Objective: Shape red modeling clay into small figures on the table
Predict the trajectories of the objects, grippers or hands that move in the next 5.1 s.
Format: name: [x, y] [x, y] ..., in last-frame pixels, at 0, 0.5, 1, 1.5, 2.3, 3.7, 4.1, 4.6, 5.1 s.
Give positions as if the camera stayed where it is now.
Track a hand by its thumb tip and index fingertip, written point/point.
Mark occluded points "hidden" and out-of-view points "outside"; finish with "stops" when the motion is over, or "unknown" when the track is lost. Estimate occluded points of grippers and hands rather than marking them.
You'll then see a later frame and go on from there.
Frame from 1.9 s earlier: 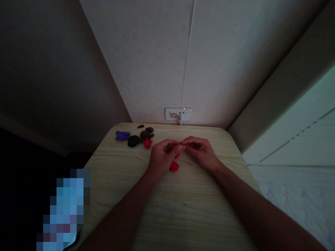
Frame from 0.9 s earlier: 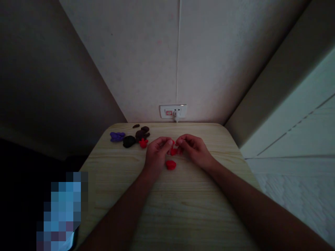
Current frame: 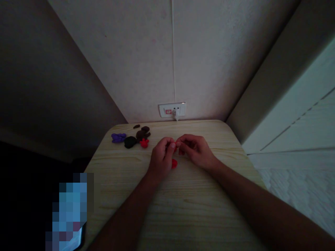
left hand: [176, 143]/[176, 147] [178, 141]/[176, 144] [176, 143]/[177, 144] [179, 143]/[179, 147] [177, 144]/[175, 140] [179, 143]/[180, 145] [176, 141]/[178, 142] [178, 141]/[174, 138] [176, 141]/[176, 143]

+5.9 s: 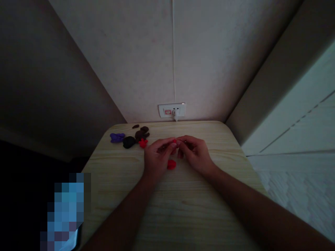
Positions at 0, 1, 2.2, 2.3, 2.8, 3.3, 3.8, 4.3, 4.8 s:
left hand: [176, 143]/[174, 139] [174, 143]/[176, 145] [170, 143]/[174, 145] [171, 144]/[176, 146] [164, 142]/[169, 141] [138, 133]/[142, 130] [142, 149]/[131, 147] [145, 144]/[136, 142] [153, 144]/[139, 140]
right hand: [175, 142]/[173, 146] [176, 148]/[170, 143] [183, 136]/[182, 143] [183, 136]/[185, 146] [178, 141]/[180, 143] [180, 136]/[178, 138] [180, 137]/[179, 138] [176, 142]/[179, 143] [181, 136]/[178, 135]

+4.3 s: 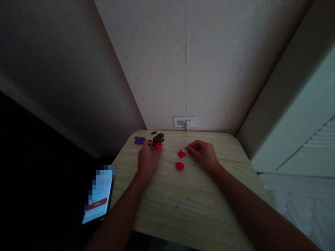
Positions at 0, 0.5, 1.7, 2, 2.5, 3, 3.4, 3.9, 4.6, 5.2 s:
red clay figure with knobby limbs: [159, 146] [164, 145] [176, 143] [176, 141] [179, 143] stops
left hand: [161, 147]/[153, 144] [167, 146]/[156, 142] [180, 146]/[175, 142] [179, 145]/[176, 141] [183, 147]/[179, 143] [182, 145]/[180, 142] [184, 147]/[182, 143] [185, 148]/[183, 144] [184, 147]/[182, 143] [181, 145]/[181, 142]
right hand: [186, 147]/[189, 149] [190, 143]/[188, 142] [190, 141]/[189, 146] [188, 143]/[187, 144] [187, 144]/[185, 147] [187, 144]/[187, 142] [185, 145]/[186, 144] [185, 146]/[185, 147] [185, 145]/[186, 143] [187, 144]/[187, 143]

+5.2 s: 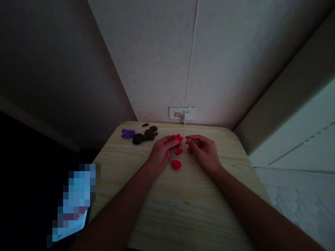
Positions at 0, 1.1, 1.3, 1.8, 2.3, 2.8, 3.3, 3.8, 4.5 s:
red clay figure with knobby limbs: [177, 139] [149, 143] stops
small red clay lump: [179, 151] [179, 151] [179, 151] [179, 151] [179, 151] [178, 152] [179, 146] stops
left hand: [179, 141]/[178, 137] [152, 145]/[147, 143] [153, 144]/[148, 142] [152, 142]/[147, 142] [146, 143]/[144, 146] [172, 143]/[174, 143] [184, 149]/[184, 146] [180, 147]/[183, 139] [183, 146]/[182, 144]
right hand: [186, 140]/[185, 139] [182, 143]/[181, 142] [182, 144]/[180, 143] [182, 145]/[179, 145] [181, 145]/[179, 144] [177, 152]/[174, 151] [180, 146]/[184, 146] [180, 147]/[181, 147] [183, 143]/[183, 146]

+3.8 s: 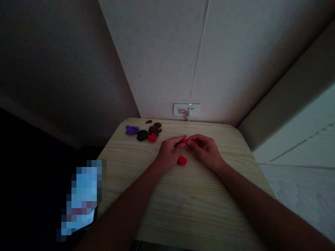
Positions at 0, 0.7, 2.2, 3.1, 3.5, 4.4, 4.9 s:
left hand: [185, 143]/[188, 135] [189, 142]/[188, 140] [186, 141]/[183, 136] [188, 140]/[187, 143] [189, 141]/[188, 141] [190, 142]/[187, 137] [186, 140]/[185, 137]
right hand: [186, 143]/[186, 143] [189, 139]/[189, 142] [186, 144]/[183, 140] [188, 142]/[187, 150] [192, 137]/[190, 142] [189, 141]/[187, 142] [189, 142]/[187, 139]

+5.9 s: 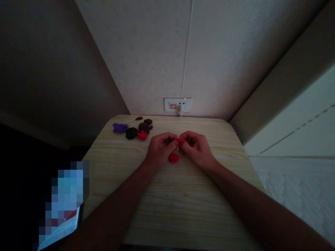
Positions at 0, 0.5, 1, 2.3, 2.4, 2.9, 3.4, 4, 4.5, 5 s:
left hand: [180, 141]/[179, 142] [181, 140]/[178, 141] [179, 136]/[178, 137] [178, 138]/[173, 131] [178, 138]/[174, 131] [180, 141]/[178, 135] [177, 138]/[179, 139] [178, 136]/[178, 136] [180, 138]/[178, 139] [177, 135]/[175, 136]
right hand: [178, 144]/[180, 145] [177, 141]/[180, 143] [181, 134]/[182, 139] [179, 138]/[177, 135] [177, 142]/[176, 136] [180, 140]/[174, 138] [176, 144]/[179, 142] [180, 136]/[180, 139] [179, 138]/[180, 140] [179, 141]/[177, 142]

